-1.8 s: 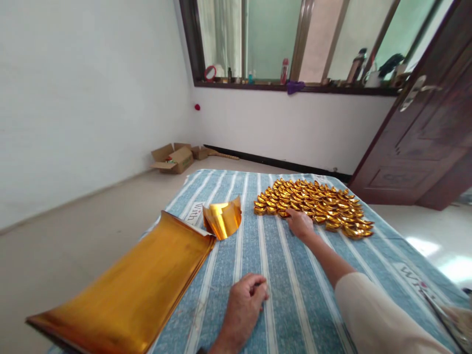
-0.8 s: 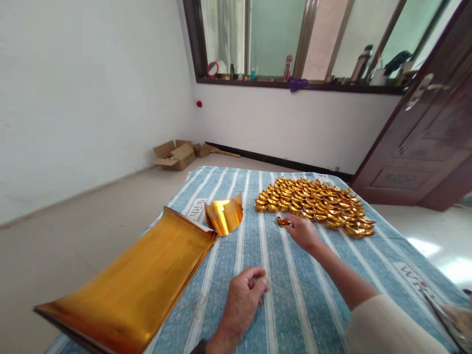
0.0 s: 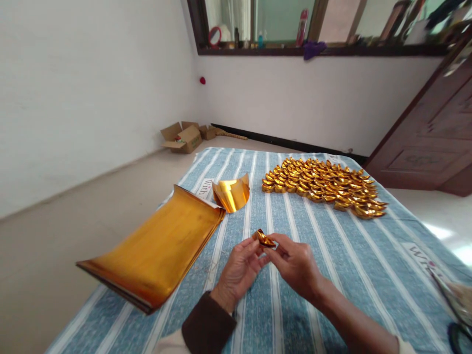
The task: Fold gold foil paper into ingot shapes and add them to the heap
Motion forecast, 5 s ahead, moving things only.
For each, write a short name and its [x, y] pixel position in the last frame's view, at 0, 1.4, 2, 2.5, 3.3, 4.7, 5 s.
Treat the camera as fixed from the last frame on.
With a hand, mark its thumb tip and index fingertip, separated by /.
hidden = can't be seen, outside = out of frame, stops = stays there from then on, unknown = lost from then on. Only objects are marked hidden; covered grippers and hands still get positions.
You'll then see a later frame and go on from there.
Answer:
folded gold foil ingot: [265, 239] [260, 243] [261, 241] [264, 239] [271, 248] [262, 236] [264, 234]
left hand: [261, 241]/[263, 238] [260, 243]/[262, 242] [260, 242]/[262, 242] [260, 241]/[263, 237] [265, 244]/[274, 247] [259, 239]/[258, 242] [259, 240]/[262, 240]
right hand: [266, 249]/[262, 243] [265, 259]/[255, 245] [265, 257]/[256, 246] [266, 249]/[263, 238] [276, 235]/[273, 232] [272, 242]/[273, 238] [274, 239]/[276, 239]

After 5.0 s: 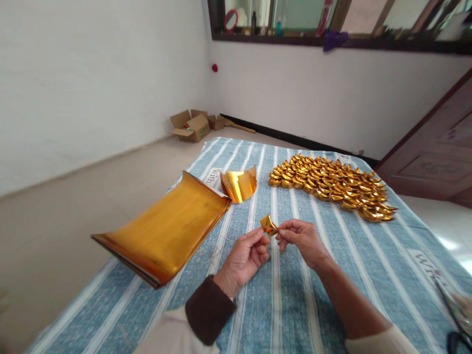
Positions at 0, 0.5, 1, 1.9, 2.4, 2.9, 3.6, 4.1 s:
folded gold foil ingot: [268, 225] [305, 191] [297, 188] stops
small gold foil sheet with white back: [240, 185] [240, 185] [240, 185] [240, 185] [240, 185] [240, 185] [237, 186] [271, 200]
left hand: [263, 231]/[266, 231] [267, 235]/[269, 232] [267, 235]/[270, 233] [270, 235]/[271, 233] [270, 235]/[271, 234] [271, 241]/[273, 239] [260, 203]/[264, 194] [257, 198]/[256, 190]
right hand: [278, 231]/[279, 232] [309, 197]/[310, 198] [296, 190]/[297, 187] [299, 192]/[301, 187] [305, 194]/[300, 193] [283, 233]/[282, 240] [280, 238]/[277, 247] [275, 239]/[278, 224]

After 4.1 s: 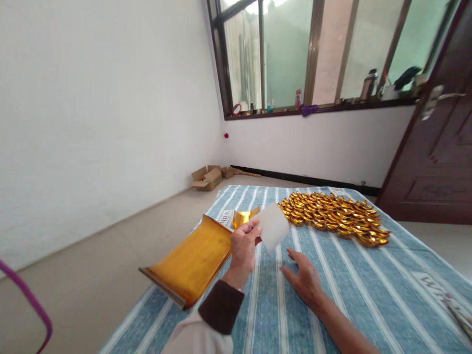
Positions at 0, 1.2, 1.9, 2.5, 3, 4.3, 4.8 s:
small gold foil sheet with white back: [271, 227] [291, 279] [287, 272] [297, 281] stops
left hand: [261, 227]/[260, 222] [269, 284]/[274, 283] [297, 292]/[297, 288] [286, 294]/[289, 300] [281, 280]/[285, 267] [309, 352]/[306, 295] outside/[306, 300]
right hand: [283, 267]/[284, 253] [308, 274]/[309, 261] [302, 306]/[293, 277] [314, 292]/[312, 304] [314, 289]/[309, 279] [314, 288]/[311, 298] [313, 287]/[311, 298]

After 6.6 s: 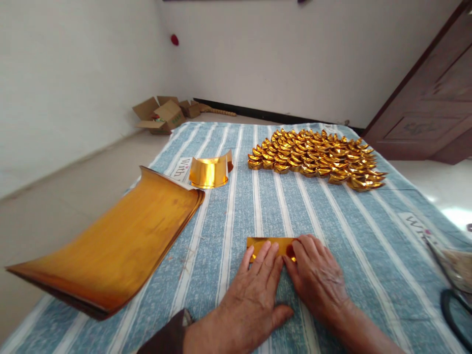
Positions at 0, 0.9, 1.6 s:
left hand: [289, 311]/[286, 259] [289, 311]/[288, 263] [267, 302]/[269, 265]
right hand: [290, 253]/[291, 256] [312, 256]/[302, 244] [284, 276]/[278, 253]

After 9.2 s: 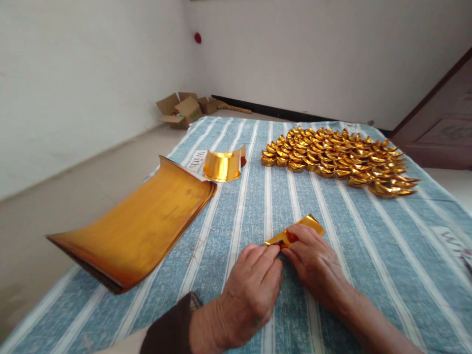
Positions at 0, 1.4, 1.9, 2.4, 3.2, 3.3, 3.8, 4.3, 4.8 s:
right hand: [286, 246]/[288, 259] [289, 241]/[287, 251] stops

